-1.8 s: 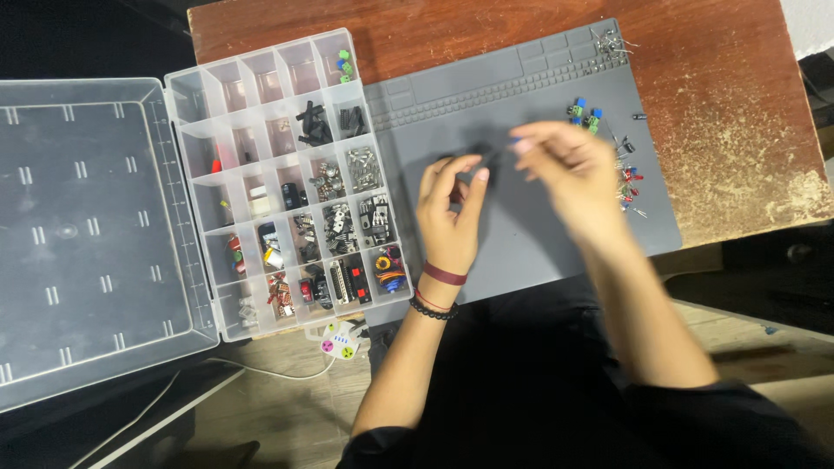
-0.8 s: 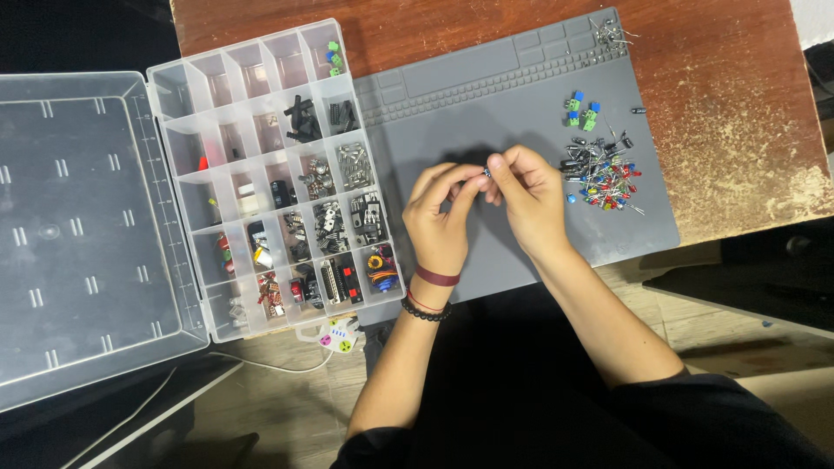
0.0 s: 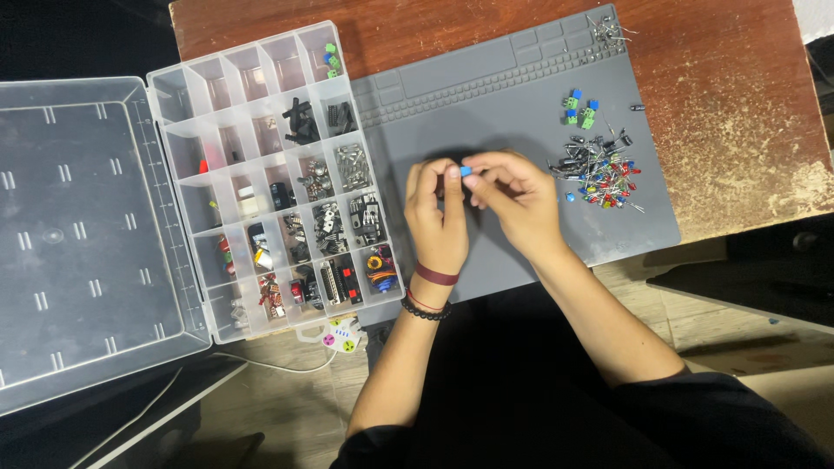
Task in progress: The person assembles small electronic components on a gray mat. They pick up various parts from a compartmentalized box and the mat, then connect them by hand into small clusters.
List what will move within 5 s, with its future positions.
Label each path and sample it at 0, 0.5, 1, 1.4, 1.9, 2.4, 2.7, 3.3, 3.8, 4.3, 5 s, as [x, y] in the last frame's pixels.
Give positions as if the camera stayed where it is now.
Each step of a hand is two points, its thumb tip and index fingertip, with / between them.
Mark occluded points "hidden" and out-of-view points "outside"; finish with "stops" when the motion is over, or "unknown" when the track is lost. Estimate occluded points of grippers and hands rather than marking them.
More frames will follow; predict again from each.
blue terminal block: [465, 171] [483, 168] [487, 170] [466, 168] [469, 168] [472, 169] [465, 173] [480, 165] [472, 170] [477, 156] [322, 48]
left hand: [450, 167]/[457, 170] [478, 174]/[475, 161] [486, 176]/[483, 155] [455, 172]/[469, 160] [472, 175]/[479, 150] [463, 170]/[473, 162] [453, 171]/[467, 186] [479, 176]/[468, 157] [461, 169]/[466, 166] [452, 170]/[467, 175] [458, 173]/[473, 182]
right hand: [467, 177]/[467, 162] [492, 160]/[480, 168] [501, 157]/[481, 172] [467, 177]/[465, 158] [486, 164]/[487, 167] [491, 159]/[478, 174] [467, 179]/[465, 162] [494, 160]/[479, 159] [492, 160]/[480, 170] [480, 161]/[478, 155] [323, 48]/[319, 29]

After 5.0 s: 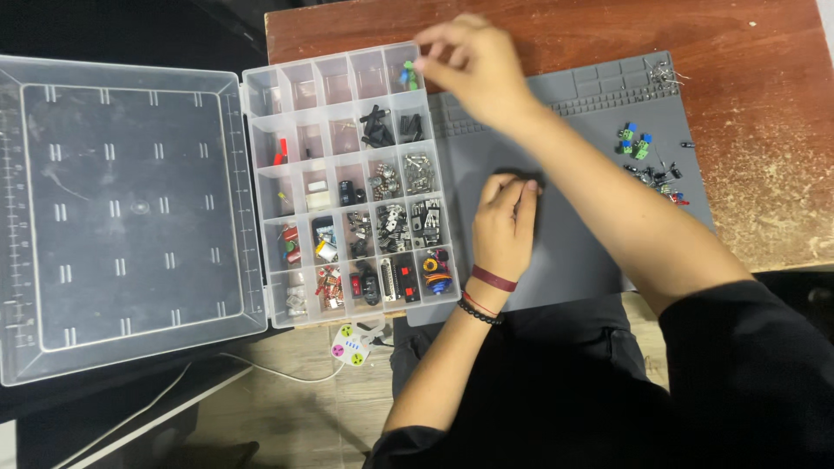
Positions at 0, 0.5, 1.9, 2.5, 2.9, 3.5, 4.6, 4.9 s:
bunch of blue and green terminal blocks: [633, 141] [633, 141] [531, 158] stops
green terminal block: hidden hidden hidden [516, 182] [512, 185] [525, 180] [535, 178] [533, 177]
left hand: [528, 186]/[538, 196] [536, 187]/[545, 197] [508, 180]/[510, 152] [522, 186]/[521, 174] [518, 187]/[515, 166] [516, 181]/[515, 156] [531, 182]/[532, 173] [525, 182]/[527, 175]
right hand: [417, 63]/[416, 46] [619, 106]/[627, 96] [522, 160]/[528, 137] [550, 153]/[543, 148] [540, 163]/[535, 159] [529, 183]/[526, 168] [544, 177]/[536, 171] [538, 179]/[535, 166]

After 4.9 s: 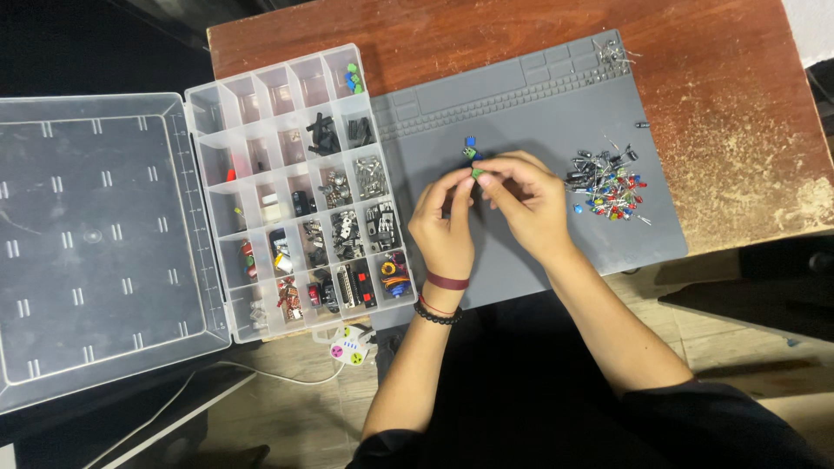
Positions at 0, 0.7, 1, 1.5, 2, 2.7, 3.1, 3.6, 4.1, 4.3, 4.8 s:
green terminal block: [476, 173] [490, 176] [492, 178] [479, 177] [483, 174] [476, 173] [474, 174] [481, 173] [476, 174] [475, 177] [486, 175]
left hand: [468, 178]/[469, 171] [484, 181]/[484, 171] [486, 181]/[486, 175] [469, 179]/[470, 181] [484, 183]/[475, 170] [470, 182]/[472, 153] [465, 183]/[469, 159] [474, 184]/[476, 159] [470, 183]/[472, 150] [471, 184]/[471, 151] [482, 184]/[482, 167]
right hand: [482, 174]/[477, 162] [493, 164]/[492, 181] [498, 163]/[491, 189] [484, 178]/[479, 162] [491, 170]/[483, 172] [487, 175]/[481, 157] [481, 180]/[479, 163] [477, 180]/[488, 167] [486, 179]/[479, 167] [479, 184]/[476, 167] [486, 180]/[490, 167]

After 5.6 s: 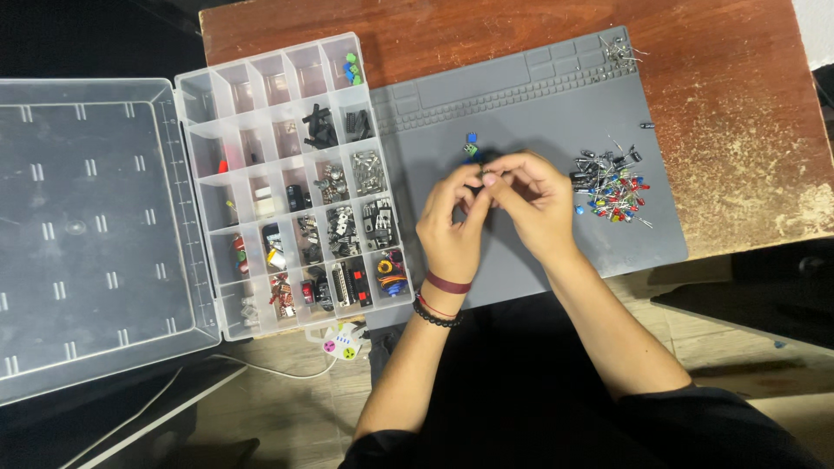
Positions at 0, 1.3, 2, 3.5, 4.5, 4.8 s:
green terminal block: [483, 179] [493, 170] [483, 175] [483, 181] [333, 60] hidden
left hand: [486, 186]/[474, 164] [478, 180]/[484, 163] [477, 181]/[480, 164] [473, 181]/[474, 171] [460, 186]/[467, 183] [459, 183]/[470, 174]
right hand: [485, 176]/[485, 166] [482, 176]/[497, 168] [479, 178]/[484, 162] [479, 181]/[479, 170] [342, 88]/[322, 61] [425, 78]/[427, 59]

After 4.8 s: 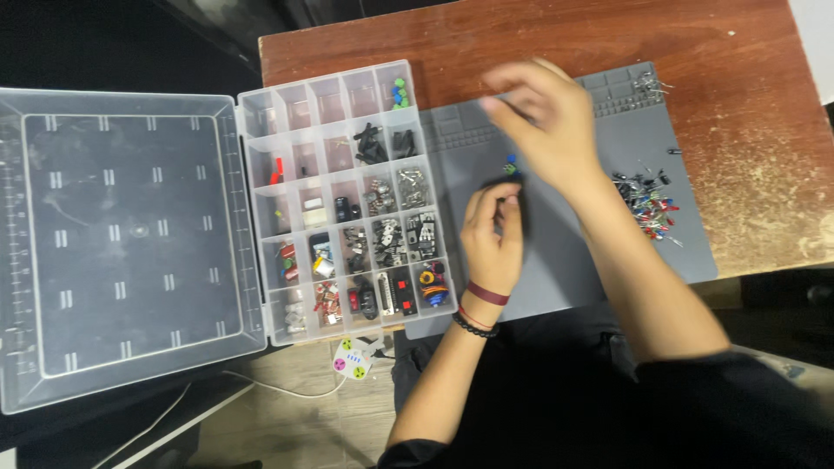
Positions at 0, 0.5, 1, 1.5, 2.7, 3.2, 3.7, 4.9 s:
green terminal block: hidden [512, 197] [538, 186] [531, 188] [529, 199] [536, 203] [521, 206] [530, 201]
left hand: [508, 198]/[519, 190] [488, 194]/[494, 183] [528, 200]/[538, 181] [526, 196]/[532, 180] [532, 204]/[532, 184] [531, 206]/[509, 172] [514, 208]/[498, 172] [524, 202]/[510, 185]
right hand: [485, 101]/[487, 84] [517, 202]/[515, 190] [527, 193]/[537, 187] [535, 192]/[537, 179] [531, 198]/[533, 187] [528, 202]/[538, 192] [522, 210]/[523, 194] [532, 202]/[528, 191]

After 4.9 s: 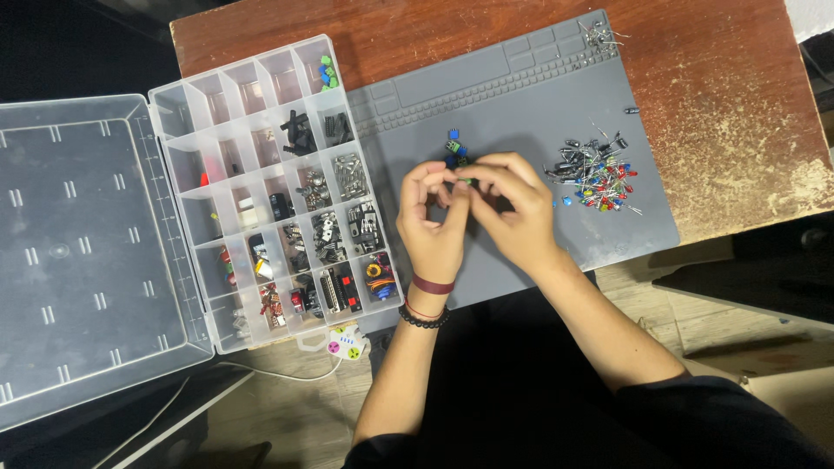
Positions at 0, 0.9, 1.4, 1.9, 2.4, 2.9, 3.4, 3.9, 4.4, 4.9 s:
green terminal block: [465, 182] [483, 189] [479, 175] [473, 177] [476, 171] [493, 185] [491, 166] [475, 137] hidden hidden
left hand: [461, 183]/[444, 167] [467, 188]/[458, 164] [461, 190]/[458, 167] [459, 180]/[462, 166] [465, 177]/[472, 174] [462, 180]/[469, 167] [453, 180]/[466, 171] [446, 176]/[464, 164] [457, 194]/[454, 203] [442, 186]/[422, 155]
right hand: [468, 184]/[461, 173] [470, 182]/[487, 179] [471, 178]/[481, 165] [476, 175]/[489, 138] [479, 174]/[477, 143] [471, 185]/[487, 181] [485, 169]/[495, 156] [466, 141]/[470, 128] [324, 108]/[297, 67] [465, 136]/[463, 127]

